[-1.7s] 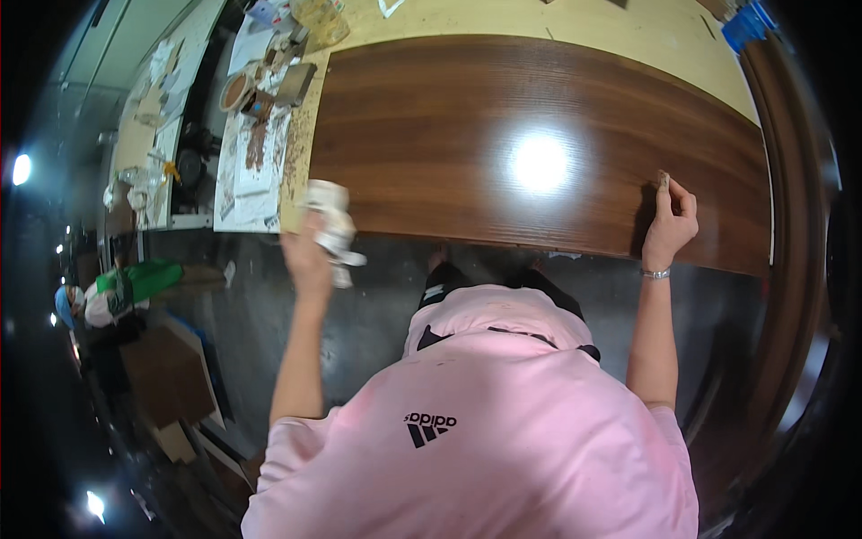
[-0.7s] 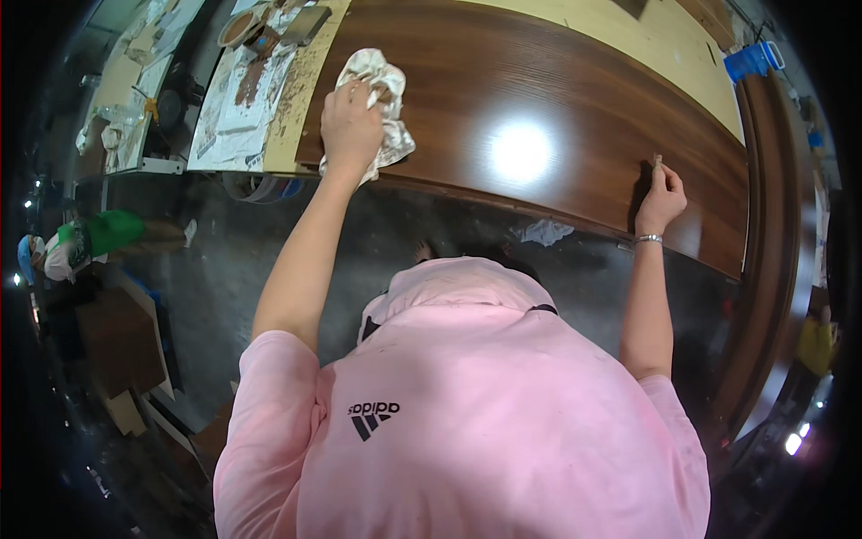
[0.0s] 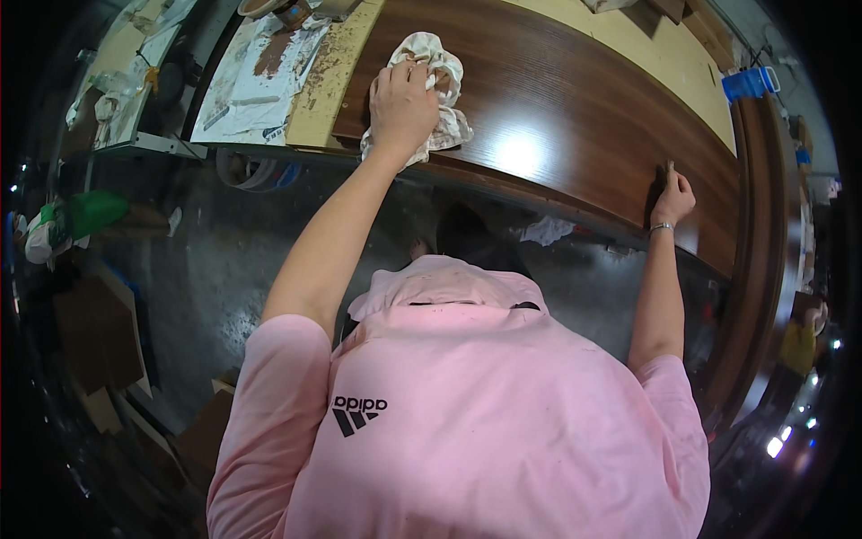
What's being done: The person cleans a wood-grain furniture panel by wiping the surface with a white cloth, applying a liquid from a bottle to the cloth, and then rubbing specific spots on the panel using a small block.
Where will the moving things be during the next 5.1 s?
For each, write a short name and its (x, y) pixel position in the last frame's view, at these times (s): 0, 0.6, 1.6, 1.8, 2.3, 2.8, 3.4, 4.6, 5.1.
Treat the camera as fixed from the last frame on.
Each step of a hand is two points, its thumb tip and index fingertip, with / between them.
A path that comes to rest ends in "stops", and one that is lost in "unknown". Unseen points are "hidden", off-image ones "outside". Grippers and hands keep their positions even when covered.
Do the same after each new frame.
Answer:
stained white cloth: (426, 94) (427, 96) (420, 101) (418, 99) (416, 104) (415, 103) (415, 102) (414, 27) (472, 134)
small brown block: (669, 167) (670, 169) (660, 175) (659, 174) (658, 176) (657, 171) (656, 173) (659, 185) (660, 187)
left hand: (430, 91)/(424, 72) (429, 92)/(425, 71) (418, 101)/(417, 76) stops
right hand: (669, 163)/(667, 168) (669, 166)/(668, 170) (662, 177)/(660, 175) (661, 177)/(659, 173) (659, 180)/(658, 177) (659, 175)/(658, 172) (657, 177)/(657, 175) (661, 187)/(659, 187) (663, 188)/(662, 188)

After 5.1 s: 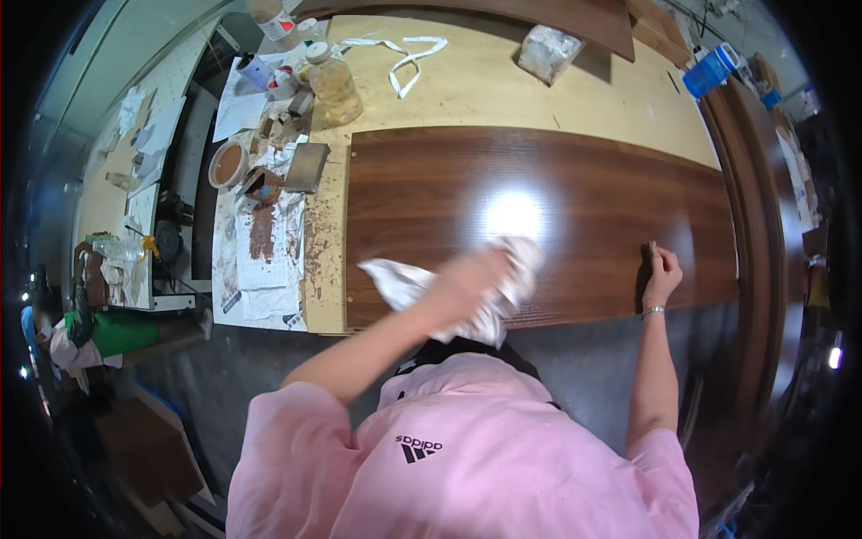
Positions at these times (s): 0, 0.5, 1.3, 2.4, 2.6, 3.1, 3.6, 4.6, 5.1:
stained white cloth: (469, 288) (372, 194) (358, 186) (363, 221) (382, 256) (418, 297) (460, 278) (474, 290) (678, 280)
small brown block: (652, 248) (653, 245) (648, 243) (647, 244) (648, 243) (648, 242) (646, 239) (652, 242) (706, 363)
left hand: (478, 276)/(501, 261) (376, 185)/(373, 153) (362, 173)/(366, 163) (369, 228)/(371, 219) (404, 275)/(416, 266) (447, 309)/(457, 288) (488, 281)/(493, 252) (478, 330)/(516, 298) (670, 307)/(694, 300)
right hand: (655, 249)/(654, 248) (656, 248)/(655, 248) (651, 248)/(651, 246) (650, 248)/(649, 245) (650, 247)/(649, 244) (651, 243)/(650, 242) (650, 243)/(649, 241) (654, 245)/(653, 247) (707, 362)/(705, 360)

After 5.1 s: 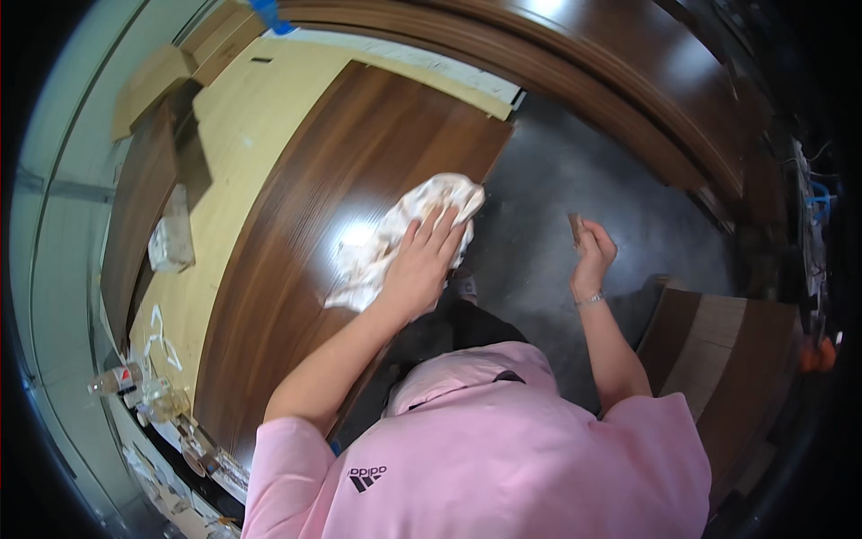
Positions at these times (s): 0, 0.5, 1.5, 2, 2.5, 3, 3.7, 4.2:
stained white cloth: (411, 240) (445, 180) (431, 184) (434, 247) (413, 213) (313, 459) (296, 507) (267, 486)
small brown block: (575, 228) (576, 249) (563, 195) (570, 171) (475, 95) (348, 214) (344, 216) (337, 217)
left hand: (440, 265)/(457, 223) (478, 192)/(493, 159) (466, 196)/(471, 158) (470, 261)/(490, 241) (474, 214)/(484, 170) (329, 458)/(306, 445) (292, 495)/(279, 498) (267, 484)/(254, 485)
right hand: (576, 224)/(572, 224) (580, 248)/(578, 245) (567, 191)/(565, 189) (575, 170)/(568, 165) (484, 93)/(476, 88) (345, 210)/(343, 213) (342, 212)/(338, 213) (333, 216)/(334, 215)

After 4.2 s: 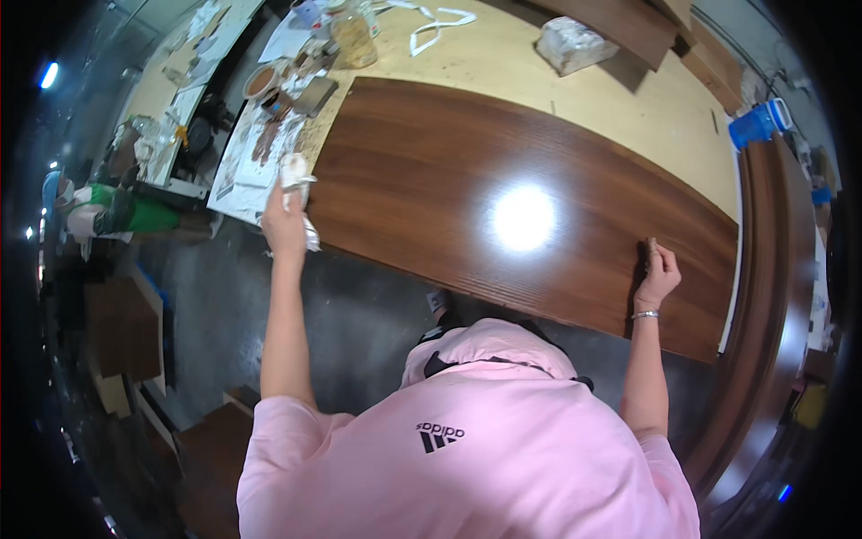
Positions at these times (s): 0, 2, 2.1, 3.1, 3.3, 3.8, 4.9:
stained white cloth: (296, 195) (714, 261) (716, 250) (715, 297) (723, 221) (723, 227) (599, 211)
left hand: (302, 196)/(289, 176) (523, 232)/(537, 203) (520, 232)/(534, 203) (509, 231)/(513, 201) (509, 231)/(515, 201) (507, 229)/(517, 200) (514, 227)/(520, 197)
right hand: (652, 245)/(650, 243) (708, 264)/(722, 264) (713, 254)/(724, 255) (719, 286)/(715, 298) (721, 212)/(720, 222) (724, 229)/(727, 218) (724, 238)/(726, 235)

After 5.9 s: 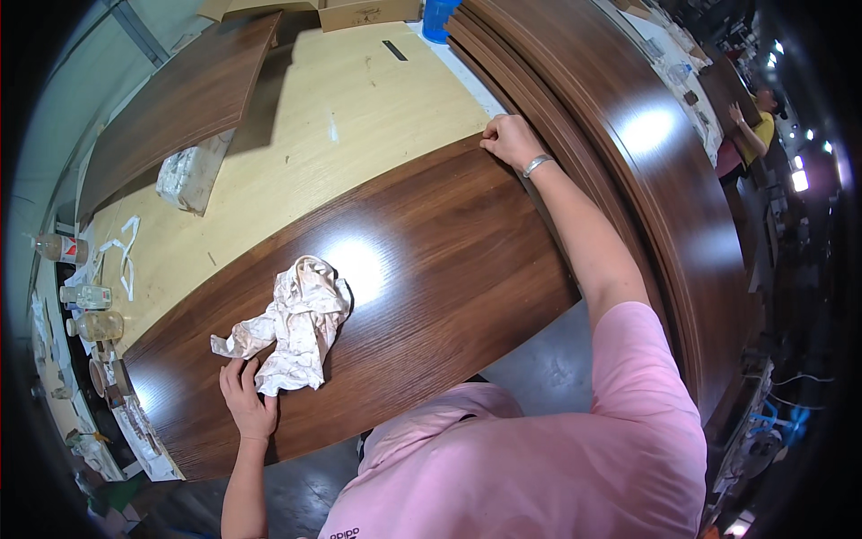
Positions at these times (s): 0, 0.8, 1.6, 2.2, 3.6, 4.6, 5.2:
right hand: (483, 142)/(486, 137) (485, 143)/(489, 137) (485, 146)/(488, 138) (479, 147)/(488, 139) (486, 155)/(490, 141) (473, 135)/(487, 134) (454, 222)/(451, 211)

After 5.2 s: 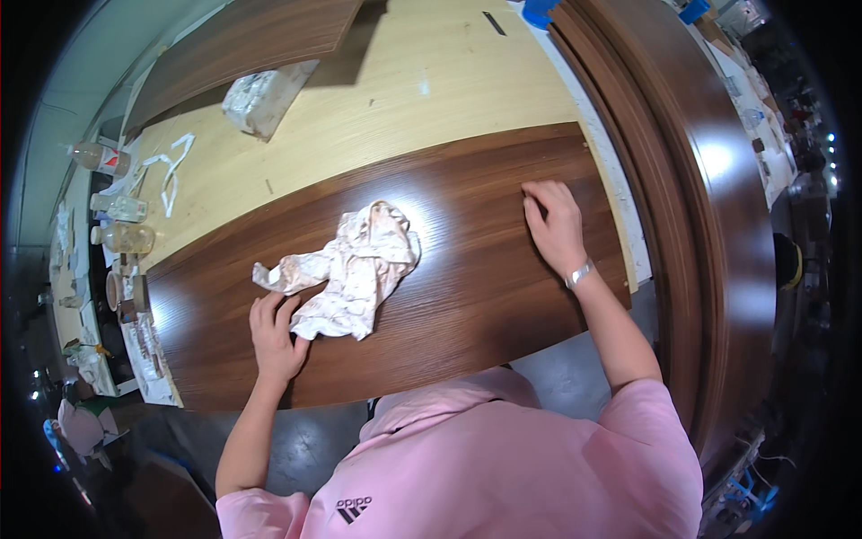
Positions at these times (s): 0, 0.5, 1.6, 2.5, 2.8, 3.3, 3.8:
stained white cloth: (353, 271) (340, 225) (363, 327) (420, 291) (448, 293) (430, 301) (428, 303)
left hand: (308, 327)/(294, 301) (365, 236)/(370, 204) (168, 360)/(166, 358) (160, 337)/(159, 337) (169, 287)/(165, 286) (265, 222)/(267, 216) (258, 221)/(262, 216)
right hand: (530, 200)/(529, 189) (515, 257)/(520, 227) (360, 330)/(353, 303) (427, 281)/(427, 260) (447, 278)/(453, 263) (427, 285)/(433, 272) (421, 287)/(428, 274)

